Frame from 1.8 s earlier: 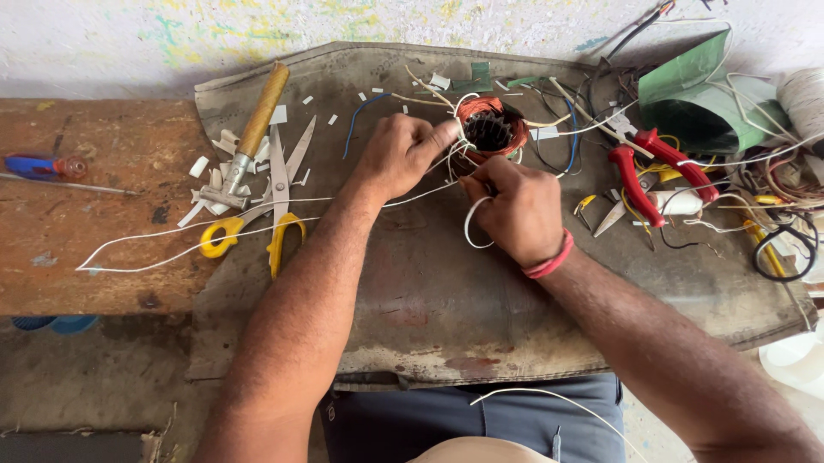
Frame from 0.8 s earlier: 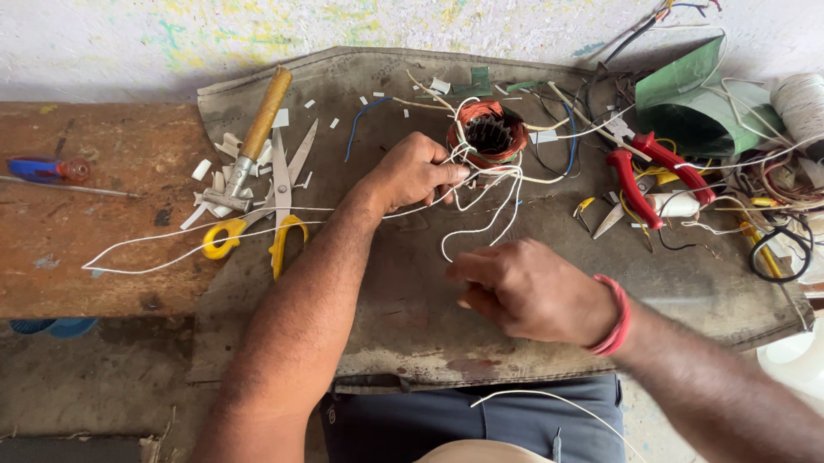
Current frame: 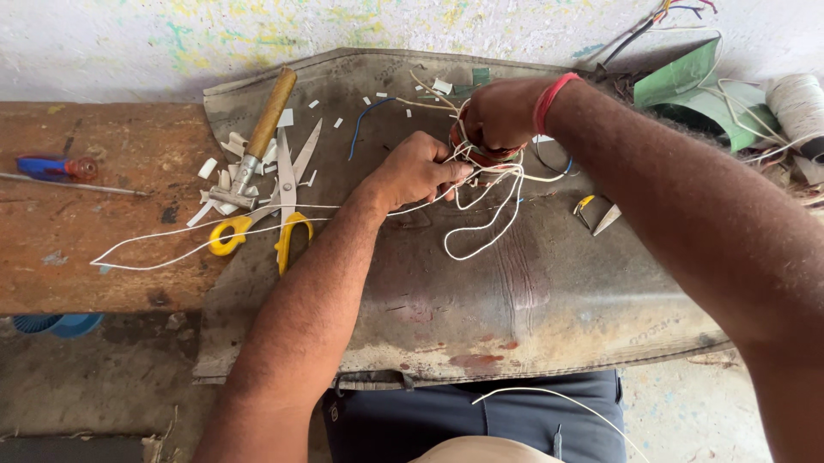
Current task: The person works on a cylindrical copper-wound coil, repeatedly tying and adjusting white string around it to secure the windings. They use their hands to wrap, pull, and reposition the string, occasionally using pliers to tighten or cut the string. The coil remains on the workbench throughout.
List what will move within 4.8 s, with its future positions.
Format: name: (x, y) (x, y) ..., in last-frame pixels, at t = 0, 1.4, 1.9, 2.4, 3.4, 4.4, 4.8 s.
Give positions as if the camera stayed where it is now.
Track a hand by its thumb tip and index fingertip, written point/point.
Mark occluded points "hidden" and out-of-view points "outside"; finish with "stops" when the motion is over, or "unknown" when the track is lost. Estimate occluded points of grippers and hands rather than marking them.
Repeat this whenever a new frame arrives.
white string: (472, 199) (459, 175) (451, 182) (462, 162) (467, 172) (481, 192) (475, 197)
left hand: (470, 168)/(457, 185) (475, 173)/(456, 183) (469, 167)/(449, 173) (464, 151)/(459, 156) (451, 199)/(444, 201) (466, 186)/(449, 188) (469, 166)/(466, 179)
right hand: (501, 139)/(481, 147) outside/(559, 6) (500, 140)/(493, 141) unknown

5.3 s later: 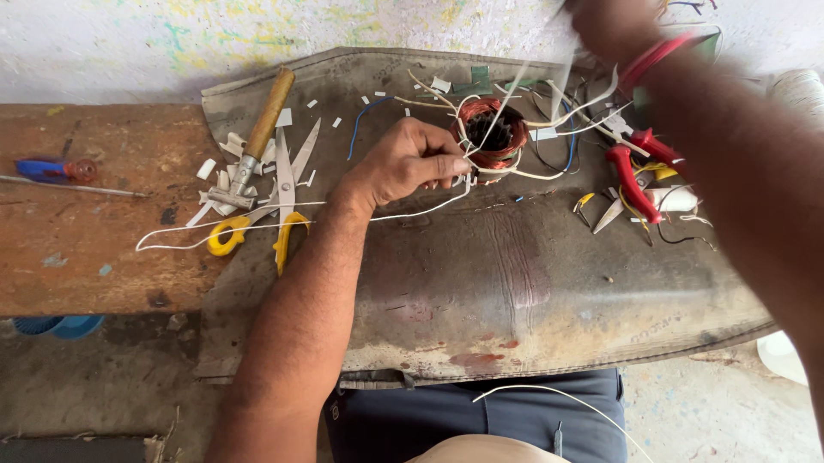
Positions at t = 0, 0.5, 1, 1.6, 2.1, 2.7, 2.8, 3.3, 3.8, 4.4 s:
white string: (479, 148) (479, 151) (513, 132) (485, 149) (527, 119) (491, 135) (490, 164) (509, 185) stops
left hand: (464, 164)/(461, 174) (463, 155)/(462, 167) (463, 154)/(464, 165) (469, 169)/(471, 179) (467, 173)/(469, 177) (437, 135)/(448, 149) (434, 123)/(432, 134) (459, 159)/(448, 157) (457, 156)/(452, 161) (460, 144)/(436, 159)
right hand: (531, 71)/(523, 69) (511, 134)/(498, 129) (599, 62)/(595, 53) (506, 140)/(497, 128) (608, 67)/(626, 28) (513, 123)/(514, 124) (513, 134)/(514, 139) (511, 149)/(505, 155) (510, 149)/(505, 156) (512, 142)/(507, 150)

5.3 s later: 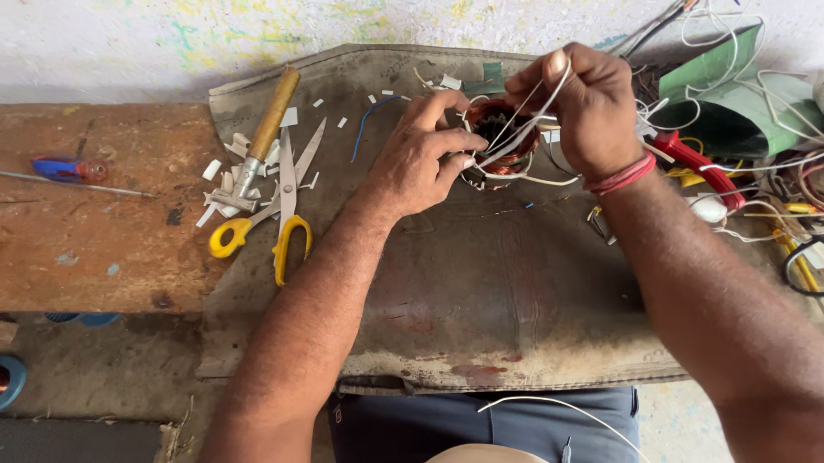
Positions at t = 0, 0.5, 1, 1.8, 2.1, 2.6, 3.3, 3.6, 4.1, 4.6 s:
white string: (525, 131) (504, 138) (505, 142) (512, 139) (512, 137) (517, 130) (515, 103) (507, 103) (482, 207) (484, 178)
left hand: (470, 161)/(483, 147) (465, 160)/(475, 150) (466, 161)/(477, 151) (472, 157)/(481, 155) (468, 161)/(483, 149) (495, 198)/(484, 150) (467, 159)/(482, 143) (463, 163)/(476, 160) (459, 158)/(477, 150) (482, 169)/(479, 152)
right hand: (552, 55)/(529, 78) (500, 65)/(492, 90) (506, 62)/(499, 89) (527, 50)/(513, 81) (527, 50)/(513, 80) (535, 44)/(519, 75) (537, 35)/(523, 62) (525, 26)/(503, 56) (465, 210)/(473, 216) (467, 254)/(481, 252)

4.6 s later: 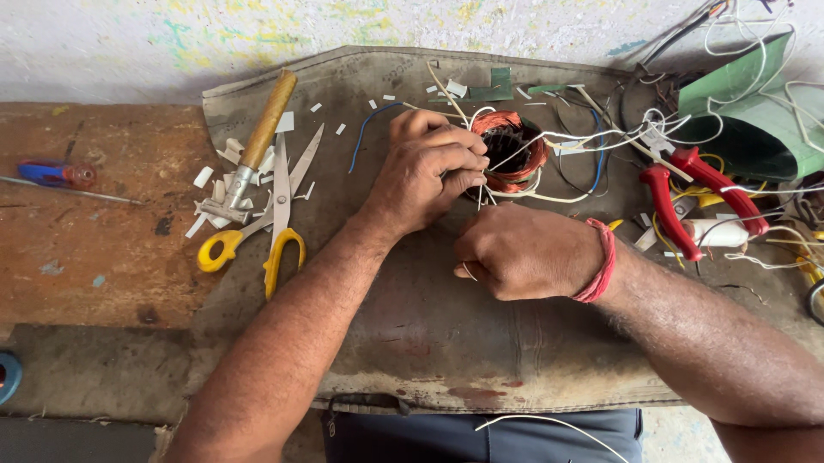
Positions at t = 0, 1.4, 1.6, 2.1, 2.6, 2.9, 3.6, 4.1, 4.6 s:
white string: (487, 193) (491, 165) (505, 141) (527, 149) (521, 144) (519, 137) (521, 149) (527, 163) (537, 165)
left hand: (485, 182)/(482, 164) (481, 180)/(479, 166) (480, 178)/(478, 166) (485, 202)/(481, 168) (488, 192)/(481, 164) (490, 193)/(487, 162) (505, 194)/(504, 188) (507, 191)/(496, 191) (505, 204)/(492, 193)
right hand: (465, 275)/(481, 273) (509, 158)/(504, 155) (534, 110)/(527, 111) (545, 100)/(545, 108) (547, 133)/(551, 124) (547, 97)/(533, 120) (548, 85)/(545, 113) (530, 173)/(532, 160) (549, 194)/(542, 177)

